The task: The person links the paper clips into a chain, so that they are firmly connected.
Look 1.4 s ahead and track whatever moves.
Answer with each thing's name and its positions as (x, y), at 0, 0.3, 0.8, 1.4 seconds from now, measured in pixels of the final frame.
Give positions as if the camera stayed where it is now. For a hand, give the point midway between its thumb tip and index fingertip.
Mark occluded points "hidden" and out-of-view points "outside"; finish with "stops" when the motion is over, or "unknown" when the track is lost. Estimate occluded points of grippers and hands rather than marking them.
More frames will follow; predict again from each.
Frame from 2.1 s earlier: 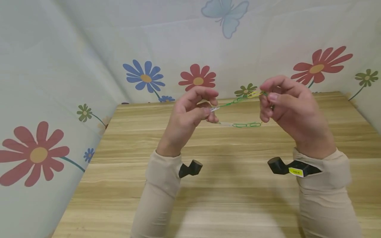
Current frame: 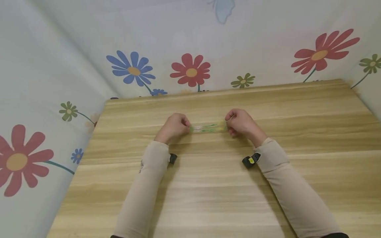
left hand: (185, 128) (186, 130) (189, 129) (195, 129)
right hand: (222, 122) (222, 126) (221, 124) (216, 131)

